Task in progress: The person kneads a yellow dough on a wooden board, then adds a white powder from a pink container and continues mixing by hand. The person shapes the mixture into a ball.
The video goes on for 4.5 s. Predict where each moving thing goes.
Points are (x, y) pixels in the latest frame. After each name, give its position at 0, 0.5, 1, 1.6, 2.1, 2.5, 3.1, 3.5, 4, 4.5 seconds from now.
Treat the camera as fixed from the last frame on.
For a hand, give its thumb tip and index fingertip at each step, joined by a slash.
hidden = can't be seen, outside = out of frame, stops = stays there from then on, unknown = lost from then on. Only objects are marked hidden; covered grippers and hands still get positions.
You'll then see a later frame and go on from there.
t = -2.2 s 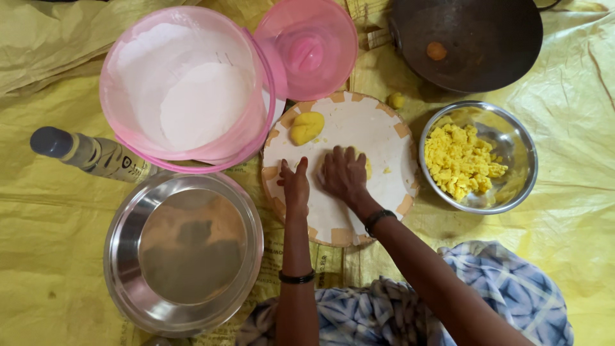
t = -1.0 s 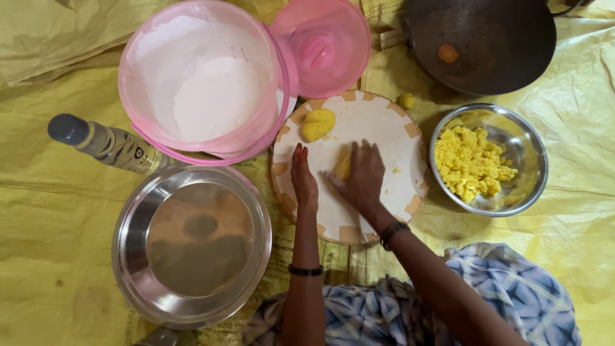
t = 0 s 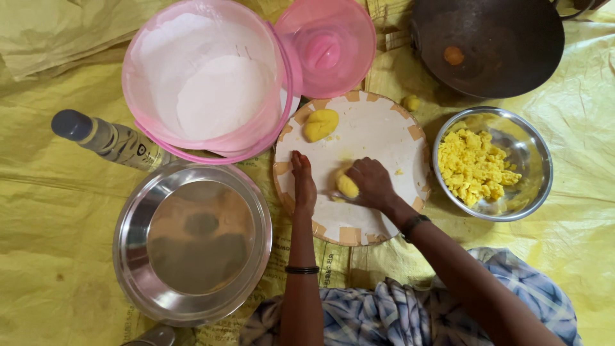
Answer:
large piece of yellow dough: (351, 184) (387, 180) (373, 146) (371, 167) (368, 146) (368, 162) (363, 141) (363, 154) (361, 172) (358, 159)
left hand: (302, 157)/(295, 151) (306, 156)/(295, 150) (309, 154)/(293, 149) (309, 156)/(294, 149) (313, 155)/(296, 147) (314, 153)/(296, 145) (315, 155)/(298, 145) (319, 155)/(299, 145) stops
right hand: (334, 195)/(348, 175) (380, 185)/(390, 181) (370, 112)/(373, 96) (345, 173)/(351, 149) (342, 116)/(362, 97) (340, 164)/(346, 145) (339, 121)/(346, 94) (340, 154)/(346, 130) (369, 161)/(370, 142) (360, 140)/(355, 119)

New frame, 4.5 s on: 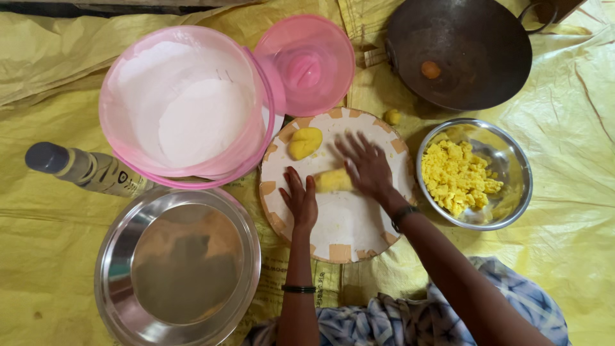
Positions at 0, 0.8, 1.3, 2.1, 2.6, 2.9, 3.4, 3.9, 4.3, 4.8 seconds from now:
large piece of yellow dough: (346, 179) (349, 182) (369, 170) (357, 192) (362, 185) (367, 186) (368, 190) (362, 192) (372, 155) (395, 155)
left hand: (310, 179)/(290, 168) (299, 179)/(290, 167) (303, 179)/(289, 167) (306, 181)/(293, 167) (330, 200)/(315, 183) stops
right hand: (347, 161)/(341, 140) (309, 191)/(323, 184) (386, 133)/(369, 143) (334, 202)/(339, 187) (336, 190)/(343, 183) (343, 191)/(345, 168) (400, 174)/(401, 161) (360, 208)/(356, 178) (359, 169)/(359, 143) (379, 170)/(384, 146)

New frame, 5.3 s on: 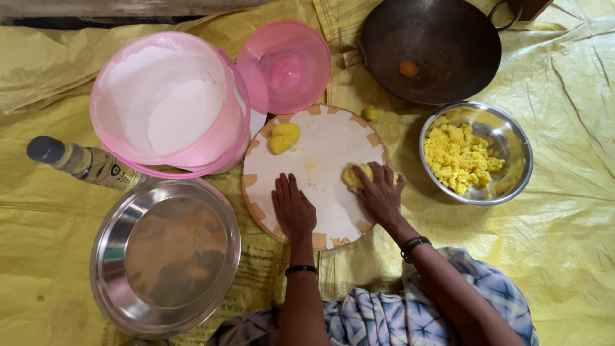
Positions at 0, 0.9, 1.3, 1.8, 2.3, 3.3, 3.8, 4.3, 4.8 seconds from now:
large piece of yellow dough: (368, 176) (318, 159) (313, 150) (311, 157) (306, 154) (316, 208) (317, 160) (323, 183) (315, 175)
left hand: (299, 192)/(291, 174) (297, 193)/(287, 175) (296, 190)/(283, 172) (279, 188)/(263, 175) (239, 184)/(246, 175) (273, 175)/(265, 173) (272, 178)/(262, 181) (273, 173)/(267, 177) (267, 173)/(261, 177)
right hand: (352, 189)/(358, 166) (307, 172)/(308, 148) (296, 164)/(299, 144) (297, 171)/(297, 150) (293, 166)/(294, 144) (290, 227)/(291, 203) (303, 128)/(318, 108) (299, 194)/(291, 172) (275, 186)/(273, 160)

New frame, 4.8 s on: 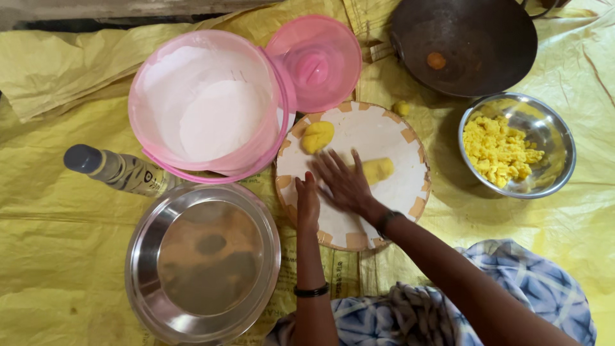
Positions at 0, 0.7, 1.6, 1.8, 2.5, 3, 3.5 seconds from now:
large piece of yellow dough: (358, 175) (361, 171) (367, 173) (361, 164) (369, 182) (372, 187) (372, 186)
left hand: (308, 175)/(297, 179) (324, 171)/(313, 164) (330, 175)/(328, 169) (317, 175)/(316, 173) (345, 177)/(340, 177) (188, 318)/(111, 342) outside
right hand: (318, 188)/(315, 161) (387, 131)/(388, 125) (347, 165)/(362, 140) (349, 135)/(362, 110) (348, 197)/(354, 174) (352, 197)/(360, 178) (352, 198)/(360, 178)

